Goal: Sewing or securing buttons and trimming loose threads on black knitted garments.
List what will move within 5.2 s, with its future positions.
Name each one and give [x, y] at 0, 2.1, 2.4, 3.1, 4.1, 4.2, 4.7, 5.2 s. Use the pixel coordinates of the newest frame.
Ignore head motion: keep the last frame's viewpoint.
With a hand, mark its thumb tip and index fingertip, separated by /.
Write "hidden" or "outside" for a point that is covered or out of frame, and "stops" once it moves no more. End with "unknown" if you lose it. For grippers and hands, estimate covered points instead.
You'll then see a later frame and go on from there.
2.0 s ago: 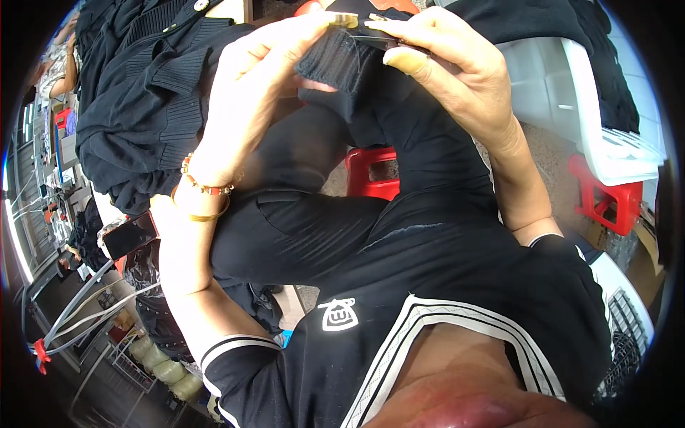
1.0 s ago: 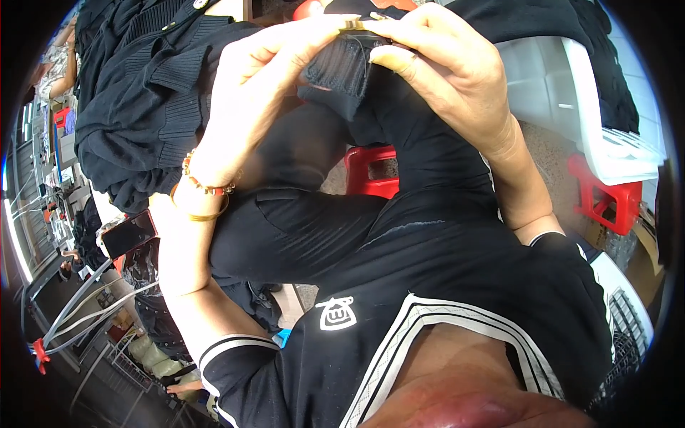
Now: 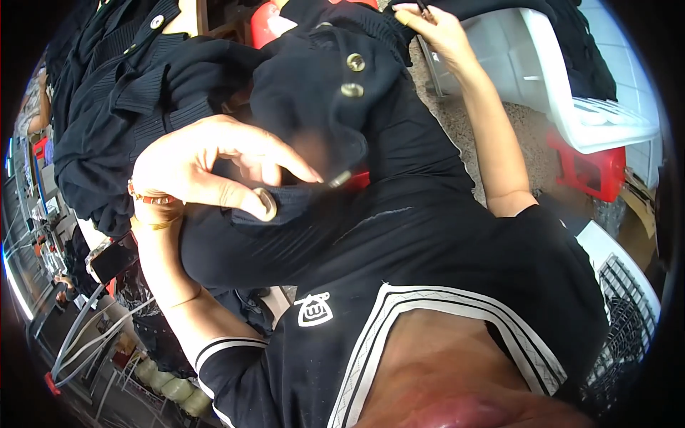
black knit cardigan with buttons: [305, 107] [141, 121] [140, 106] stops
black knit cardigan with buttons: hidden hidden hidden [552, 42] [555, 22] outside hidden outside
left hand: [259, 221]/[298, 179] [35, 234]/[33, 228] outside [293, 65]/[298, 22] [300, 71]/[310, 22] [305, 69]/[315, 19] [304, 56]/outside [292, 104]/[302, 66]
right hand: [405, 18]/[401, 12] outside unknown

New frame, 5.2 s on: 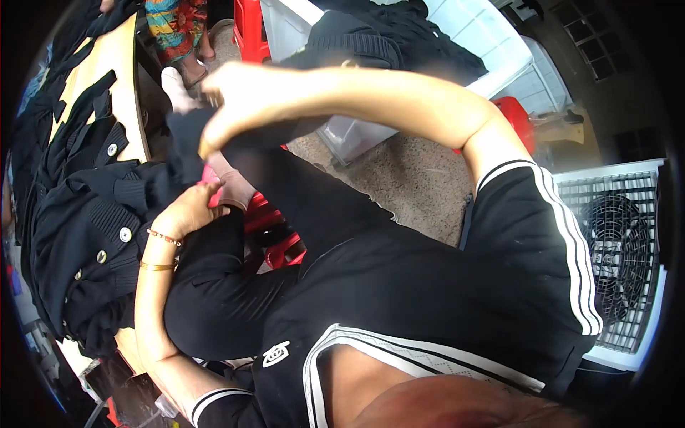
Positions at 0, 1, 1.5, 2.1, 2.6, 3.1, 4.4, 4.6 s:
black knit cardigan with buttons: [284, 91] [368, 43] [344, 107] [335, 131] [333, 98] [235, 240] stops
black knit cardigan with buttons: [433, 51] [433, 51] [433, 51] [403, 42] [405, 19] hidden [351, 45] outside
left hand: [224, 212]/[222, 180] [350, 91]/[310, 34] [311, 130]/[318, 72] [256, 203]/[260, 143] [301, 147]/[291, 102] [231, 100]/[228, 77] [197, 89]/[222, 81] [156, 191]/[169, 166]
right hand: [206, 154]/[218, 116] [390, 40]/[403, 31] [390, 59]/[392, 30] [387, 57]/[392, 46] outside unknown

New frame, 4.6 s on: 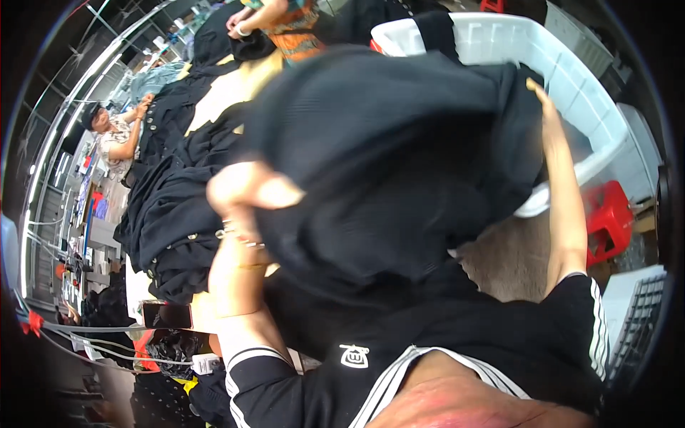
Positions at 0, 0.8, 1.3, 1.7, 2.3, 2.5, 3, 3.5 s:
small dark thread snips: hidden hidden hidden hidden [464, 220] [447, 212] [403, 218] [416, 181]
black knit cardigan with buttons: [391, 160] [317, 210] [400, 205] [398, 212] [411, 219] [406, 225] [400, 242] [396, 219]
left hand: [290, 207]/[305, 193] [289, 200]/[296, 189] [320, 187]/[326, 174] [347, 217]/[351, 202] [357, 225]/[368, 210] [368, 242]/[369, 226] [372, 236]/[379, 217] [361, 207]/[368, 200]
right hand: [534, 88]/[524, 84] [195, 165]/[242, 153] [422, 133]/[421, 121] [452, 198]/[440, 180] [456, 221]/[448, 213] [428, 216]/[421, 201] [398, 223]/[395, 213] [392, 195]/[386, 178]

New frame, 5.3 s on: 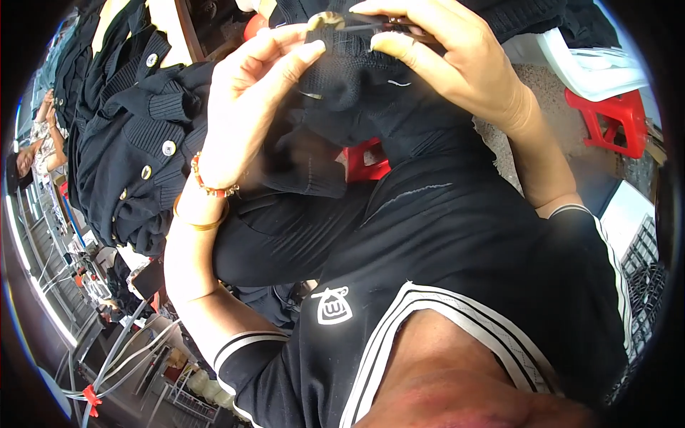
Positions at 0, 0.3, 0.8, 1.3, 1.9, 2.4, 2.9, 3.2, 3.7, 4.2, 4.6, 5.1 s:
small dark thread snips: [391, 28] [383, 31] [377, 30] [375, 29] hidden hidden hidden [400, 10] [350, 24] [341, 27] [337, 26] [346, 28]
black knit cardigan with buttons: [375, 80] [374, 79] [374, 80] [373, 80] [371, 74] [365, 70] [356, 67] [340, 60] [337, 63] [343, 66] [343, 67] [347, 70]
left hand: [314, 55]/[321, 28] [310, 57]/[316, 27] [311, 60]/[313, 27] [313, 56]/[315, 25] [302, 30]/[310, 3] [284, 69]/[299, 21] [264, 49]/[281, 24] [247, 33]/[274, 18] [265, 35]/[291, 19] [264, 37]/[297, 21] [270, 39]/[299, 23] [271, 38]/[298, 23]
right hand: [384, 40]/[376, 4] [365, 27]/outside [368, 33]/[366, 5] [369, 28]/[364, 7] [350, 25]/[361, 23] [371, 0]/[372, 2] [367, 6]/[376, 8] [371, 25]/outside [352, 41]/outside [346, 43]/[324, 4] [344, 40]/[322, 5] [353, 42]/[330, 7]

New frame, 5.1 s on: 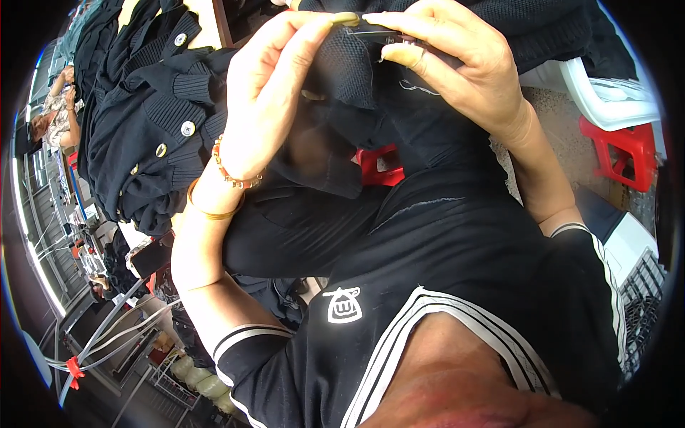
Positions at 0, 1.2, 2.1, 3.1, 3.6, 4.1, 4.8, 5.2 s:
small dark thread snips: [391, 35] hidden [467, 34] [397, 28] [386, 33] [382, 36] [364, 43] [393, 37]
left hand: [315, 33]/[341, 23] [298, 21]/[331, 6] [305, 32]/[337, 18] [316, 37]/[344, 24] [319, 39]/[347, 26] [319, 40]/[347, 28] [331, 42]/[348, 32] [323, 36]/[345, 25]
right hand: [395, 49]/[379, 12] outside [425, 32]/outside [408, 47]/[398, 2] [400, 48]/[387, 6] [401, 50]/[388, 9] [390, 46]/[388, 16] [394, 52]/[385, 10]

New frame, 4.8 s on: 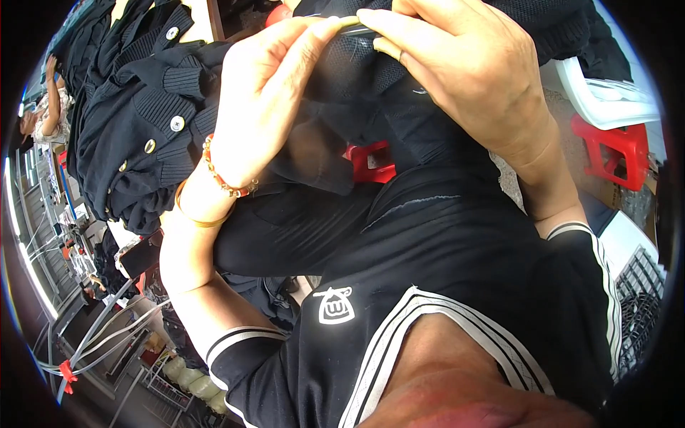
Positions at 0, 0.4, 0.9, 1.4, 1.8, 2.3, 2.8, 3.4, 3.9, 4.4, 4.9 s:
small dark thread snips: [366, 32] [394, 29] [361, 92] [444, 90] [449, 134] [433, 33] [423, 34] [411, 28] [409, 25] [407, 31] [398, 34]
black knit cardigan with buttons: [375, 75] [374, 75] [371, 104] [376, 93] [373, 66] [386, 70] [394, 71] [390, 73] [387, 71] [387, 75] [384, 78]
left hand: [328, 33]/[345, 24] [321, 27]/[343, 18] [304, 30]/[323, 32] [324, 26]/[345, 20] [316, 24]/[345, 18] [321, 29]/[346, 23] [327, 26]/[354, 19] [335, 32]/[362, 22] [332, 28]/[359, 18] [340, 32]/[364, 27] [334, 36]/[359, 29]
right hand: [392, 36]/[392, 5] [394, 44]/[386, 1] [359, 62]/[342, 46] [395, 87]/[394, 73] [412, 126]/[386, 98] [421, 53]/outside [392, 29]/outside [413, 36]/[400, 11] [417, 36]/[401, 9] [413, 42]/[398, 11] [403, 43]/[389, 14]

